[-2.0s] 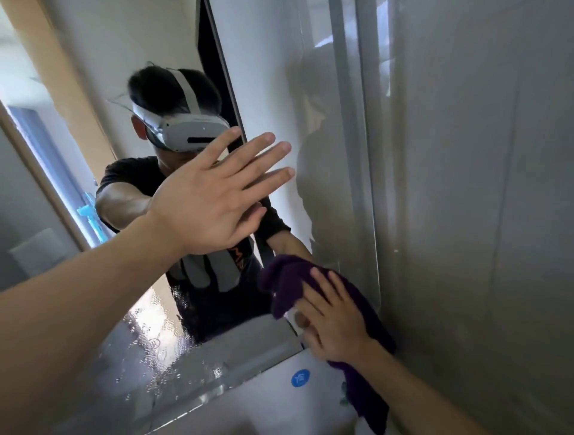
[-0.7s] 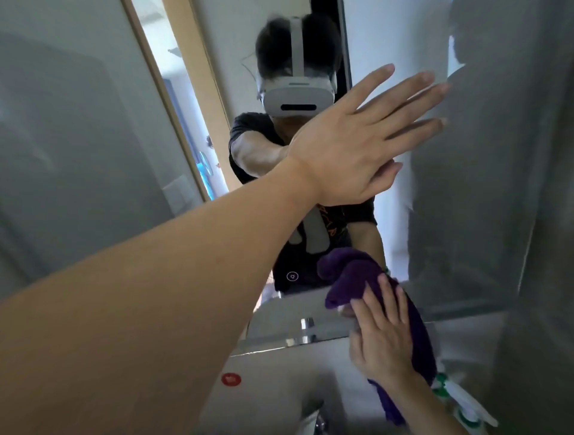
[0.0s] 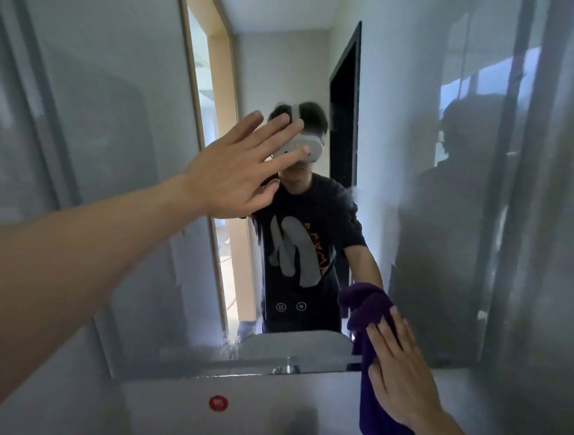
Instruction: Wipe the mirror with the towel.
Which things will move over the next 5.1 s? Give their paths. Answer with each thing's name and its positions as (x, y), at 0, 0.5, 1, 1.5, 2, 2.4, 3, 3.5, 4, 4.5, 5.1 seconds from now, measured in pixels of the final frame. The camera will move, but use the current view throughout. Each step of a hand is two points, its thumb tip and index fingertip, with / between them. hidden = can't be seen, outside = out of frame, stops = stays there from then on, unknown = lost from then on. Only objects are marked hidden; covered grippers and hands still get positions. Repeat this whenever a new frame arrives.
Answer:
purple towel: (381, 359) (275, 331) (209, 383) (337, 319) (294, 315) (301, 353) (236, 389) (193, 360) (224, 324) (221, 413) outside
left hand: (276, 177)/(302, 139) (262, 176)/(288, 139) (261, 178)/(289, 141) (261, 176)/(288, 139) (261, 176)/(287, 140) (261, 182)/(287, 144) (199, 423)/(201, 404) outside/(191, 386) (222, 339)/(201, 290) (205, 239)/(195, 199) (220, 426)/(211, 385)
right hand: (372, 361)/(370, 323) (265, 297)/(278, 252) (193, 368)/(177, 338) (342, 286)/(356, 245) (275, 289)/(269, 240) (294, 319)/(275, 267) (224, 334)/(241, 329) (202, 306)/(204, 310) (222, 271)/(206, 267) (285, 241)/(276, 201) (265, 305)/(253, 258)

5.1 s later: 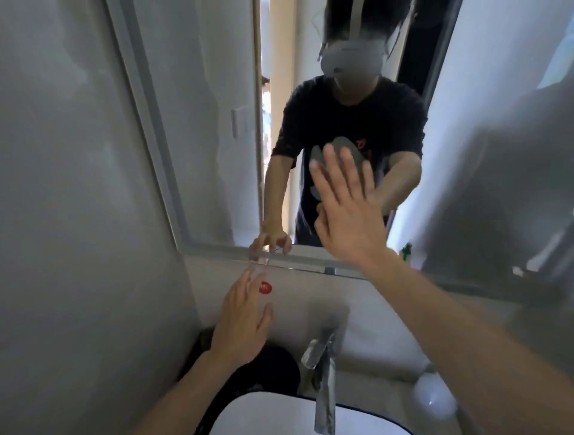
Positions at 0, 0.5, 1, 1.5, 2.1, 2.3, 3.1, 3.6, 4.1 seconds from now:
purple towel: (265, 372) (276, 371) (281, 374) (262, 368) (293, 247) (335, 138) (263, 233) (303, 158) (204, 180)
left hand: (269, 304)/(263, 273) (263, 367)/(267, 353) (270, 367)/(266, 356) (256, 308)/(257, 311) (231, 186)/(236, 165) (231, 116)/(237, 45) (211, 79)/outside (213, 82)/outside (163, 113)/(170, 37)
right hand: (324, 211)/(320, 159) (305, 350)/(300, 342) (309, 393)/(301, 357) (284, 355)/(291, 321) (314, 167)/(318, 170) (358, 69)/(379, 45) (223, 241)/(212, 236) (303, 125)/(305, 92) (179, 156)/(175, 146)

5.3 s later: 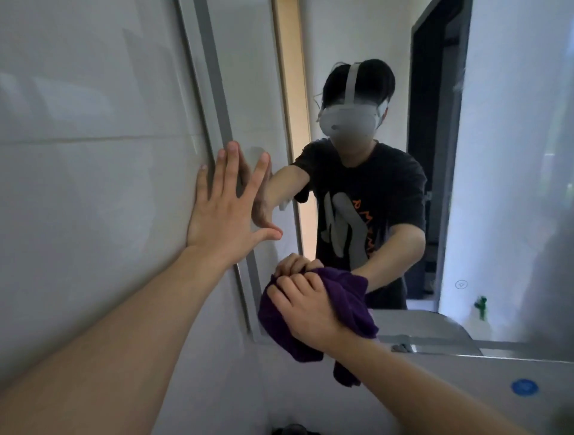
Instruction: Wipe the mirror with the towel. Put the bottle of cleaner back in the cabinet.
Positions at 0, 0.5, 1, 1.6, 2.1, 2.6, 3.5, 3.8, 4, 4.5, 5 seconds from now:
purple towel: (318, 314) (454, 164) (527, 129) (465, 379) outside outside outside stops
left hand: (289, 234)/(261, 149) (289, 236)/(259, 156) (289, 226)/(262, 147) (440, 318)/(383, 246) outside outside outside outside outside outside outside
right hand: (285, 308)/(274, 288) (424, 124)/(427, 90) (446, 92)/(463, 47) (435, 288)/(454, 291) outside outside outside outside outside outside outside

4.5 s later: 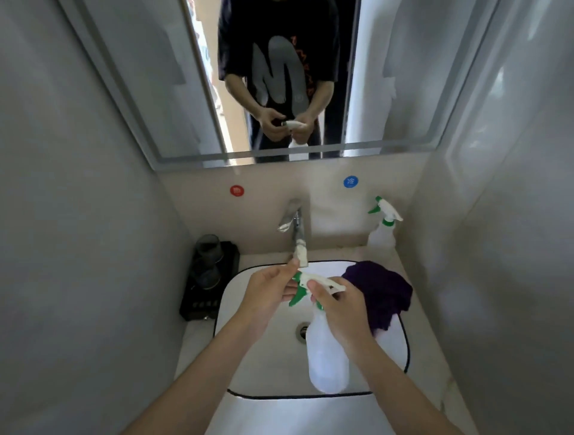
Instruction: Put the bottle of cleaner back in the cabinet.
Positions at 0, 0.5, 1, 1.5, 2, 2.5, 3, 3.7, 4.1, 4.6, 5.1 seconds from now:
white spray bottle with green trigger: (326, 341) (310, 347) (315, 348) (316, 349) (317, 349) (317, 351) (318, 352) (316, 367) (302, 396) outside outside
left hand: (297, 260)/(303, 275) (283, 277)/(287, 280) (284, 275)/(294, 283) (289, 275)/(296, 285) (294, 264)/(297, 287) (289, 276)/(296, 281) (293, 271)/(296, 290) (291, 288)/(301, 302) (278, 309)/(286, 324) (379, 434)/outside outside
right hand: (311, 284)/(315, 293) (298, 285)/(300, 291) (302, 288)/(305, 293) (303, 285)/(304, 291) (304, 284)/(304, 291) (304, 285)/(306, 290) (304, 289)/(305, 296) (307, 300)/(302, 323) (298, 321)/(293, 352) outside outside

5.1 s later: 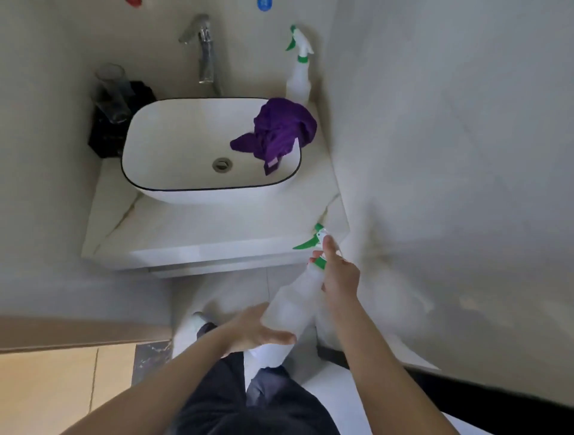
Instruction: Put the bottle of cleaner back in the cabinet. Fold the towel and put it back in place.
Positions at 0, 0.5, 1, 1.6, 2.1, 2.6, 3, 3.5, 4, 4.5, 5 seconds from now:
white spray bottle with green trigger: (289, 309) (242, 329) (253, 334) (266, 291) (289, 270) (288, 251) hidden hidden hidden hidden hidden
left hand: (296, 340)/(288, 315) (251, 356)/(234, 337) (252, 357)/(241, 352) (261, 312)/(252, 301) (263, 304)/(270, 278) (262, 286)/(266, 264) (256, 288)/(261, 266) (258, 284)/(259, 284) (261, 255)/(262, 255) (244, 246)/(249, 247) (220, 174)/(223, 171)
right hand: (325, 237)/(316, 255) (247, 321)/(254, 315) (252, 336)/(256, 336) (263, 291)/(268, 293) (279, 277)/(293, 267) (282, 254)/(296, 241) (283, 279)/(283, 269) (292, 279)/(293, 279) (320, 254)/(315, 259) (311, 246)/(304, 253) (272, 188)/(264, 184)

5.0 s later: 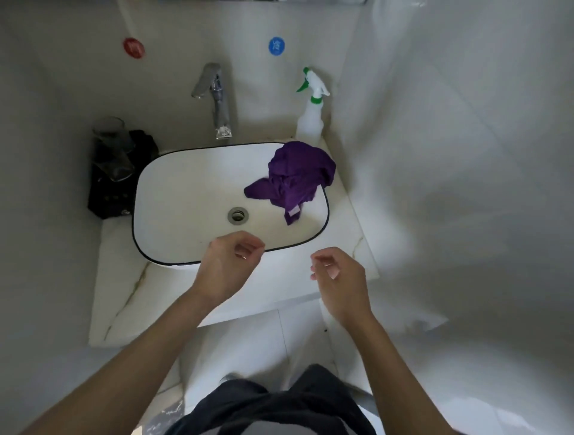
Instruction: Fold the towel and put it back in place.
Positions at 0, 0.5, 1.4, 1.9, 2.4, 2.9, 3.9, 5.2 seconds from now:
purple towel: (296, 176) (295, 174) (299, 164) (255, 161) (195, 186) (205, 245) (222, 166) (231, 121)
left hand: (258, 249)/(262, 248) (234, 217)/(240, 212) (275, 203)/(282, 198) (227, 183)/(256, 188) (8, 100)/(161, 118) (157, 192)/(174, 188) (127, 130)/(148, 94) outside
right hand: (318, 261)/(311, 260) (305, 195)/(298, 182) (314, 87)/(314, 85) (267, 6)/(263, 9) (226, 195)/(203, 210) (181, 177)/(165, 181) (284, 101)/(277, 108) (355, 50)/(342, 40)

